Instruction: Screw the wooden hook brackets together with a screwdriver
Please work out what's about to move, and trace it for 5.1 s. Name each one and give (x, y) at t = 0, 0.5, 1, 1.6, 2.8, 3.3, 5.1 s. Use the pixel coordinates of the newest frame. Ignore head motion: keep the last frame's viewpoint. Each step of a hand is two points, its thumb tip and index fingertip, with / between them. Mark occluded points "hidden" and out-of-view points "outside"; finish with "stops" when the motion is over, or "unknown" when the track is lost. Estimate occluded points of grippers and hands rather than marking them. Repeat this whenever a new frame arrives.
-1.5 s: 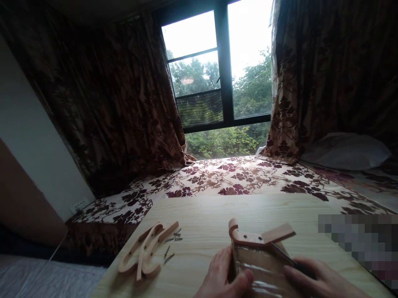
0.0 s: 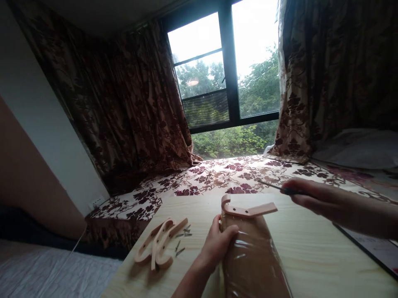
black-handled screwdriver: (281, 190) (237, 200) (236, 202) (237, 205) (239, 205) (264, 203) hidden
plastic-wrapped brown board: (254, 258) (249, 254) (249, 246) (254, 250) (256, 253) (257, 261) (270, 288)
wooden hook bracket: (248, 211) (245, 216) (246, 217) (251, 221) (251, 222) (250, 224) (251, 227)
wooden hook bracket: (165, 243) (165, 243) (165, 243) (165, 243) (165, 243) (165, 243) (164, 230)
left hand: (237, 228)/(231, 216) (237, 217)/(229, 210) (238, 223)/(232, 217) (243, 226)/(237, 220) (243, 226)/(237, 221) (241, 228)/(234, 215) (171, 227)/(167, 231)
right hand: (288, 199)/(279, 199) (242, 196)/(238, 201) (240, 199)/(237, 205) (241, 201)/(240, 208) (243, 201)/(239, 201) (263, 205)/(271, 214) unknown

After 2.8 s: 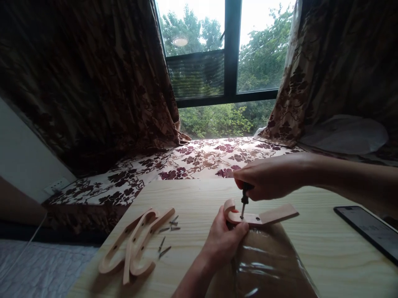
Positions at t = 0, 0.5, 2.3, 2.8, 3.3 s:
black-handled screwdriver: (245, 198) (276, 196) hidden hidden (357, 261)
plastic-wrapped brown board: (271, 265) (268, 266) (273, 289) stops
wooden hook bracket: (146, 243) (146, 243) (140, 232) outside (289, 268)
left hand: (249, 224)/(238, 215) (247, 228)/(233, 207) (150, 227)/(144, 231) outside (253, 278)/(242, 249)
right hand: (252, 194)/(244, 192) (277, 199)/(283, 207) unknown

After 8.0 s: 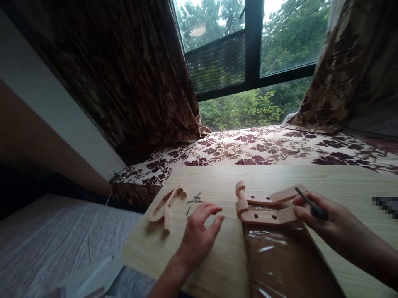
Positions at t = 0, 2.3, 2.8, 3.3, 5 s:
wooden hook bracket: (275, 217) hidden hidden hidden (288, 213)

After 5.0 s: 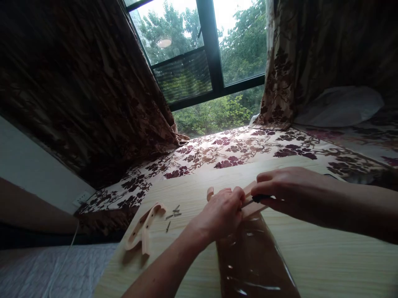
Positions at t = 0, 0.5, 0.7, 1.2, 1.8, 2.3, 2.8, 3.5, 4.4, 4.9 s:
black-handled screwdriver: hidden (251, 200) (250, 200) (248, 202) (239, 199) (238, 193) (238, 196) (236, 201) stops
left hand: (238, 211)/(245, 207) (238, 211)/(243, 208) (238, 211)/(243, 207) (239, 211)/(242, 208) (249, 207)/(248, 206) (238, 211)/(240, 211) (236, 212)/(237, 218) (238, 217)/(237, 224) (235, 216)/(238, 221) (240, 212)/(237, 216)

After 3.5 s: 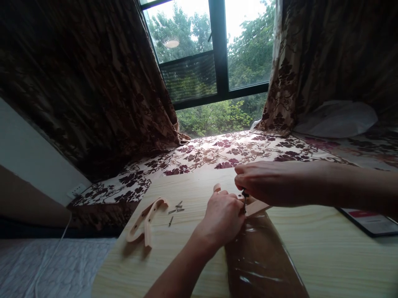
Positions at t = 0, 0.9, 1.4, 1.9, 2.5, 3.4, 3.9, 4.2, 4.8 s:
black-handled screwdriver: (245, 195) (247, 192) (245, 193) (247, 192) (247, 187) (247, 190) (246, 188) (245, 190) (248, 186)
left hand: (243, 212)/(242, 219) (241, 211)/(243, 217) (245, 207)/(242, 212) (245, 208)/(243, 213) (245, 206)/(244, 213) (222, 216)/(226, 203) (215, 218)/(215, 197) (254, 252)/(247, 224) (267, 237)/(250, 210)
right hand: (251, 188)/(255, 198) (254, 184)/(257, 194) (253, 185)/(256, 195) (254, 185)/(254, 190) (250, 186)/(246, 184) (243, 184)/(249, 186) (243, 183)/(250, 186) (243, 184)/(249, 187) (243, 180)/(250, 184)

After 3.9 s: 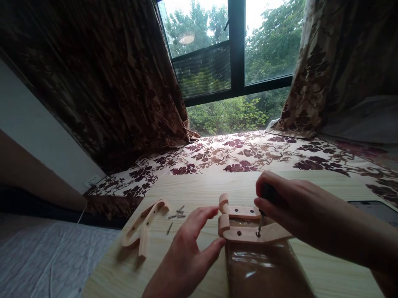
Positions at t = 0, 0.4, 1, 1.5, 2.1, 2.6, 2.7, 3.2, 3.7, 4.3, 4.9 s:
wooden hook bracket: (259, 234) (259, 236) (267, 233) (269, 233) (272, 233) (274, 233) stops
left hand: (219, 239)/(220, 211) (270, 296)/(261, 254) (289, 278)/(266, 233) (292, 275)/(264, 233) (291, 273)/(265, 234) (292, 274)/(265, 233) (292, 273)/(265, 233) (295, 277)/(266, 234) stops
right hand: (259, 201)/(269, 206) (259, 203)/(268, 208) (260, 197)/(270, 204) (256, 195)/(269, 201) (261, 200)/(262, 197) (260, 198)/(256, 193) (261, 197)/(257, 195) (260, 200)/(258, 198) (262, 198)/(261, 196) (262, 200)/(258, 202) (260, 195)/(264, 200)

